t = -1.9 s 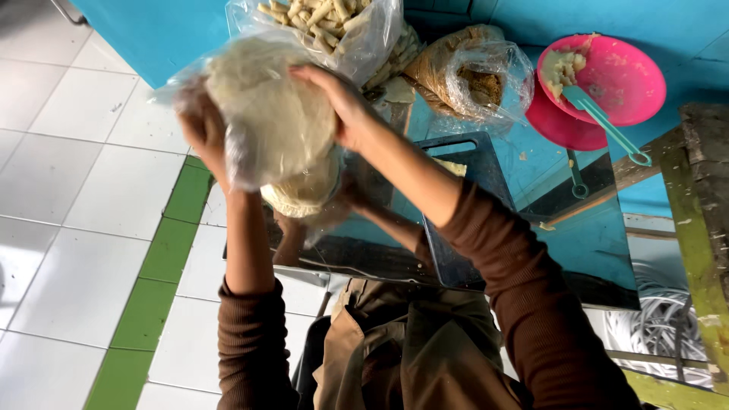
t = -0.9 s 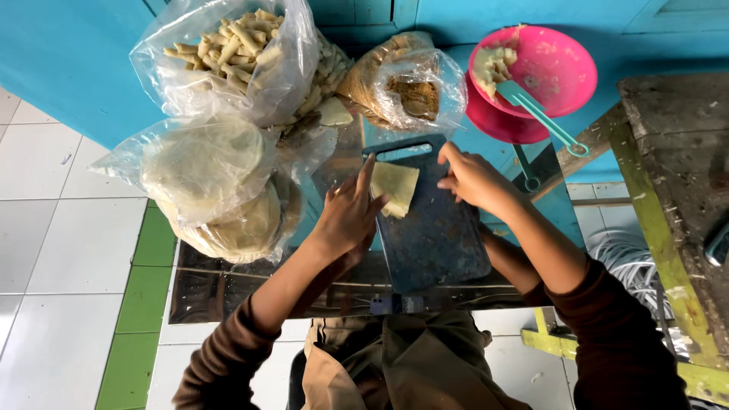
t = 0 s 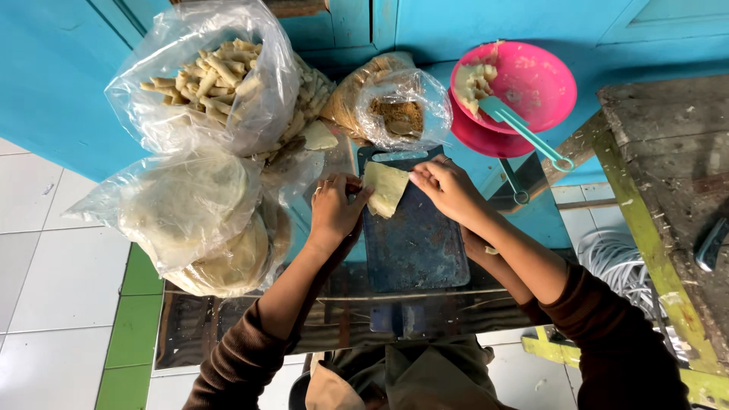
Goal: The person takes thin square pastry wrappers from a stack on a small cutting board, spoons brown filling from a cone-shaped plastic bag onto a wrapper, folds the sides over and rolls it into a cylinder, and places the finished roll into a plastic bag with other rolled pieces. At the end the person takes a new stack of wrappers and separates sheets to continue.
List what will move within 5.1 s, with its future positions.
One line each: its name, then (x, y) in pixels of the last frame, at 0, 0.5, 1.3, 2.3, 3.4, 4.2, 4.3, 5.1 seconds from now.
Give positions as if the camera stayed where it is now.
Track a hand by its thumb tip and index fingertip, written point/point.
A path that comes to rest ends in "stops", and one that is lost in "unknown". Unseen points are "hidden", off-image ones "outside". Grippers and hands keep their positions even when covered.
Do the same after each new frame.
stack of cut pastry wrappers: (385, 188) (390, 186) (390, 194) (392, 197) (341, 180) (360, 186) (370, 190) (382, 191)
left hand: (372, 190)/(357, 185) (391, 201)/(371, 183) (337, 192)/(403, 189) (409, 224)/(410, 205) (328, 201)/(338, 197) (342, 203)/(363, 191) (342, 202)/(374, 192) (353, 223)/(390, 200)
right hand: (411, 177)/(415, 170) (397, 200)/(412, 173) (410, 187)/(415, 166) (408, 206)/(405, 200) (417, 196)/(405, 171) (424, 185)/(418, 176) (408, 206)/(407, 197) (396, 225)/(401, 212)

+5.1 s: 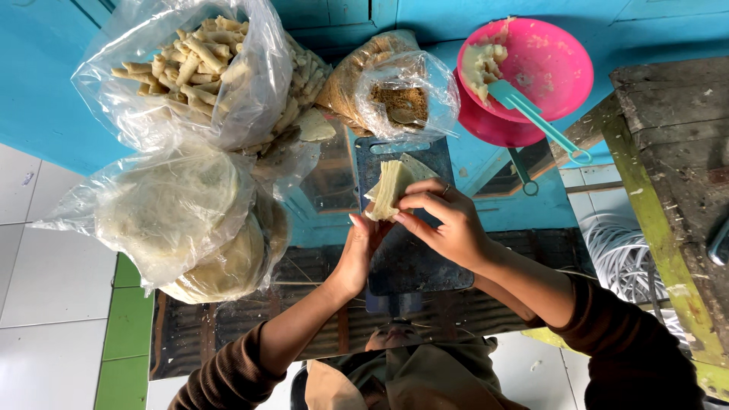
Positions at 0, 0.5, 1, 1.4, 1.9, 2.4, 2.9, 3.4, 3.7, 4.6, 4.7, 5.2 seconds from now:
stack of cut pastry wrappers: (387, 190) (388, 195) (388, 197) (355, 181) (349, 178) (358, 181) (388, 189) (351, 182) (348, 181) (388, 194) stops
single thin pastry wrapper: hidden hidden (425, 175) (428, 147) (413, 174) (413, 175) (413, 175) (413, 175) hidden hidden hidden hidden
single thin pastry wrapper: hidden hidden hidden hidden hidden hidden hidden (443, 152) (410, 177) (418, 171) stops
left hand: (351, 217)/(390, 189) (387, 214)/(395, 199) (362, 205)/(377, 199) (324, 189)/(343, 178) (318, 185)/(339, 176) (329, 187)/(349, 179) (382, 207)/(399, 207) (324, 192)/(344, 185) (320, 190)/(339, 186) (340, 202)/(388, 190) (342, 205)/(391, 191) (391, 216)/(391, 199)
right hand: (397, 217)/(402, 204) (403, 211)/(400, 202) (451, 149)/(441, 154) (442, 157)/(440, 148) (412, 204)/(396, 183) (413, 207)/(400, 183) (404, 213)/(408, 201) (449, 154)/(444, 147) (435, 208)/(404, 193) (405, 217)/(407, 204) (401, 228)/(404, 211) (405, 213)/(403, 203)

